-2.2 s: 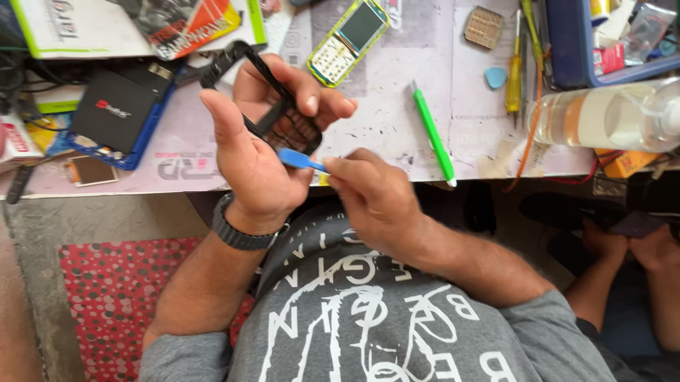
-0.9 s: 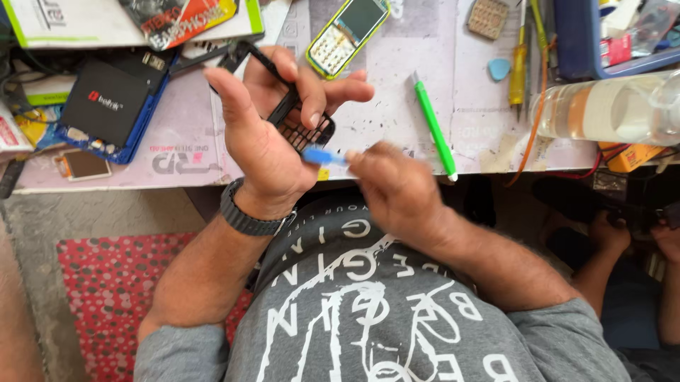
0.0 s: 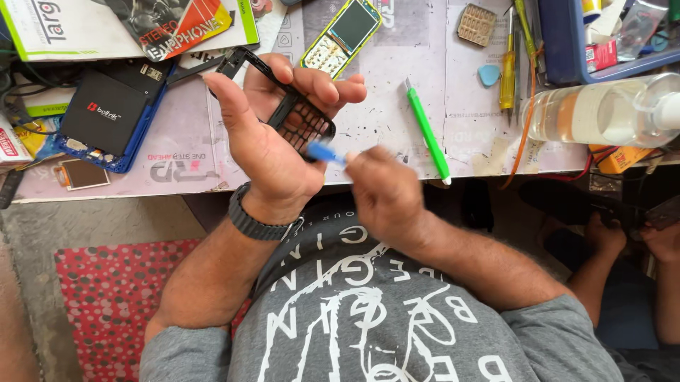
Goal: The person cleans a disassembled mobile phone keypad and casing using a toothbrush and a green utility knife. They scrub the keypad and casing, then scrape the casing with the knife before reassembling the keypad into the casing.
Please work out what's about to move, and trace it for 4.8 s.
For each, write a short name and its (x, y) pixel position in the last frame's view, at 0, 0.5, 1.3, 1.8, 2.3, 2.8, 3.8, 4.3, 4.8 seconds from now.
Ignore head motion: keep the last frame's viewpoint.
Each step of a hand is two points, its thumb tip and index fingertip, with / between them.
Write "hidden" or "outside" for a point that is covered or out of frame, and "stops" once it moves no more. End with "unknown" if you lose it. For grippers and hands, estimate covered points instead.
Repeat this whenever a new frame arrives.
black phone front casing: (274, 103) (279, 110) (309, 118) (305, 117) (306, 117) (290, 112) (307, 147) (327, 163) (325, 174)
blue toothbrush: (340, 160) (347, 141) (360, 139) (354, 134) (329, 163) (354, 138) (388, 141) (342, 172) (362, 130)
left hand: (198, 86)/(285, 87) (206, 89)/(294, 95) (244, 93)/(323, 104) (234, 92)/(325, 107) (226, 91)/(328, 112) (214, 89)/(314, 99) (324, 183)/(326, 87) (327, 211)/(355, 123) (331, 210)/(359, 127)
right hand: (359, 161)/(355, 155) (365, 163)/(359, 150) (363, 150)/(364, 133) (364, 157)/(356, 150) (354, 165)/(343, 154) (359, 166)/(356, 162) (398, 148)/(401, 129) (373, 158)/(361, 148) (378, 156)/(365, 148)

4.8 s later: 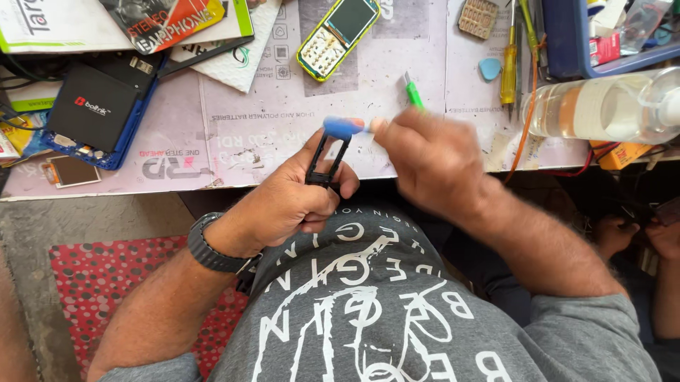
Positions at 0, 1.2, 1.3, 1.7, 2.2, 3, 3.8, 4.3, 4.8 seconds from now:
black phone front casing: (323, 174) (307, 162) (312, 164) (312, 157) (260, 147) (228, 114) stops
blue toothbrush: (361, 128) (375, 138) (361, 170) (360, 157) (505, 60) outside (471, 98) (424, 99) (402, 116)
rubber phone keypad, black with a brown back: (478, 18) (478, 18) (478, 18) (478, 18) (478, 18) (484, 27) (362, 91) (376, 128) (360, 116)
left hand: (329, 210)/(358, 125) (307, 183)/(338, 115) (313, 183)/(348, 118) (312, 181)/(347, 114) (280, 158)/(276, 137) (298, 128)/(270, 85) (354, 96)/(344, 88) (374, 132)/(373, 103) (350, 119)/(359, 99)
right hand: (378, 155)/(364, 147) (393, 162)/(383, 147) (389, 162)/(379, 149) (384, 162)/(376, 148) (491, 75)/(515, 43) (480, 38)/(500, 3) (458, 123)/(470, 106) (402, 129)/(403, 101) (405, 141)/(404, 116)

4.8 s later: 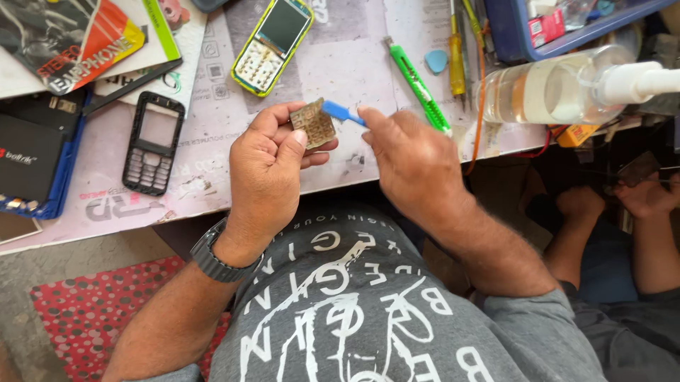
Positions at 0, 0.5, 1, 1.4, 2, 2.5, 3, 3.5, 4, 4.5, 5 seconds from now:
blue toothbrush: (357, 120) (378, 114) (373, 137) (358, 129) (362, 133) (358, 148) (359, 164) (350, 158) (339, 159) (391, 155) (384, 144)
rubber phone keypad, black with a brown back: (313, 124) (323, 131) (310, 142) (324, 162) (310, 146) (313, 151) (314, 154) (319, 154) stops
left hand: (303, 129)/(312, 106) (309, 131)/(322, 112) (307, 148)/(325, 105) (325, 167)/(321, 99) (307, 147)/(306, 113) (322, 172)/(302, 149) (314, 175)/(307, 145) (315, 173)/(308, 146) (319, 168)/(309, 147) (320, 177)/(311, 145) (339, 179)/(305, 150)
right hand: (363, 145)/(358, 120) (356, 140)/(361, 120) (358, 151)/(364, 124) (339, 160)/(341, 136) (378, 150)/(371, 121) (389, 158)/(364, 140) (395, 169)/(366, 155) (370, 161)/(340, 150) (376, 163)/(348, 154) (416, 155)/(393, 147) (403, 158)/(393, 139)

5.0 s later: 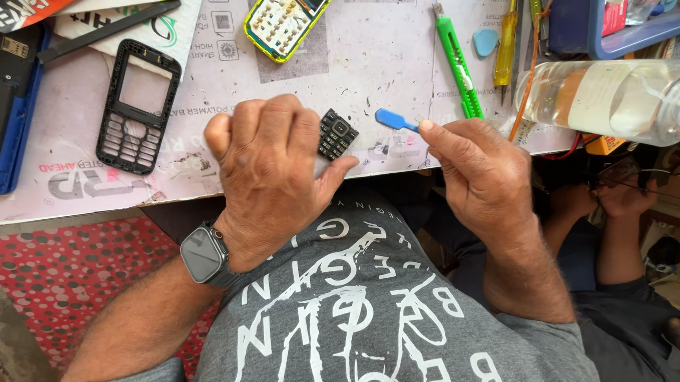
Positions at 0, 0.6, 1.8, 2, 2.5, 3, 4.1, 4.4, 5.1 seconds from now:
blue toothbrush: (412, 126) (364, 121) (366, 115) (377, 103) (413, 94) (380, 111) (383, 105) (355, 135) (384, 123)
rubber phone keypad, black with a brown back: (334, 135) (329, 131) (338, 135) (345, 134) (345, 135) (335, 125) (326, 117) (328, 116) (320, 113)
left hand: (351, 164)/(314, 127) (343, 156)/(315, 130) (342, 148)/(328, 127) (342, 155)/(343, 136) (348, 162)/(342, 122) (338, 140)/(327, 115) (327, 137)/(313, 114) (322, 131)/(308, 112) (333, 135)/(314, 104)
right hand: (431, 145)/(426, 124) (397, 144)/(372, 126) (356, 139)/(365, 86) (355, 138)/(361, 92) (373, 135)/(386, 95) (387, 135)/(392, 103) (398, 136)/(382, 116) (397, 134)/(379, 116) (398, 133)/(397, 111)

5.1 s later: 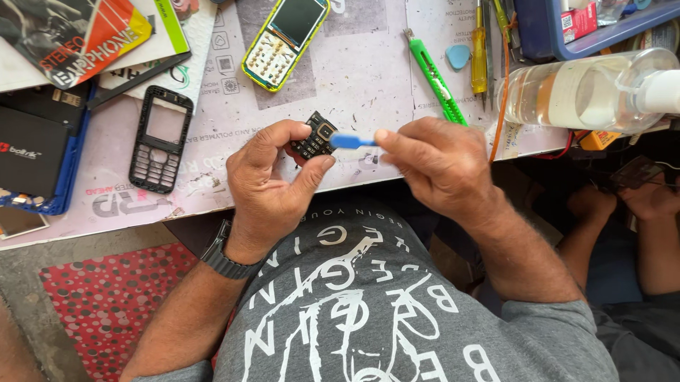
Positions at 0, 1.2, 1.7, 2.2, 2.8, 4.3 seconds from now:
blue toothbrush: (370, 143) (360, 168) (341, 168) (346, 149) (347, 148) (364, 132)
rubber phone keypad, black with a brown back: (314, 138) (317, 171) (319, 166) (306, 164) (304, 161) (317, 161)
left hand: (327, 156)/(307, 131) (318, 176)/(329, 152) (311, 174)/(321, 149) (301, 172)/(312, 147) (302, 172)/(311, 146) (324, 164)/(323, 157)
right hand: (385, 151)/(377, 132) (380, 152)/(371, 145) (370, 157)/(361, 153) (368, 145)/(360, 141) (363, 144)/(354, 139) (373, 134)/(363, 129)

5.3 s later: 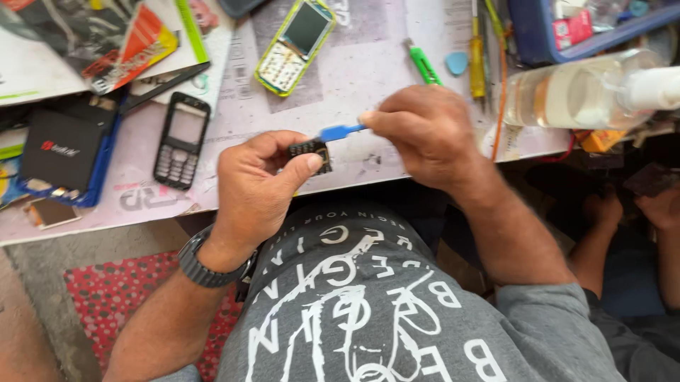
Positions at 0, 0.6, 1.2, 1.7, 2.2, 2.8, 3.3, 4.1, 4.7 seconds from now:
blue toothbrush: (357, 127) (346, 145) (347, 171) (348, 161) (349, 166) (361, 154) (368, 144) (327, 165) (336, 159)
right hand: (365, 130)/(361, 122) (373, 130)/(364, 128) (364, 150)/(356, 146) (364, 151)/(357, 149) (359, 165)/(347, 162) (394, 147)/(381, 138) (383, 151)/(386, 138) (353, 148)/(342, 145) (370, 149)/(357, 145)

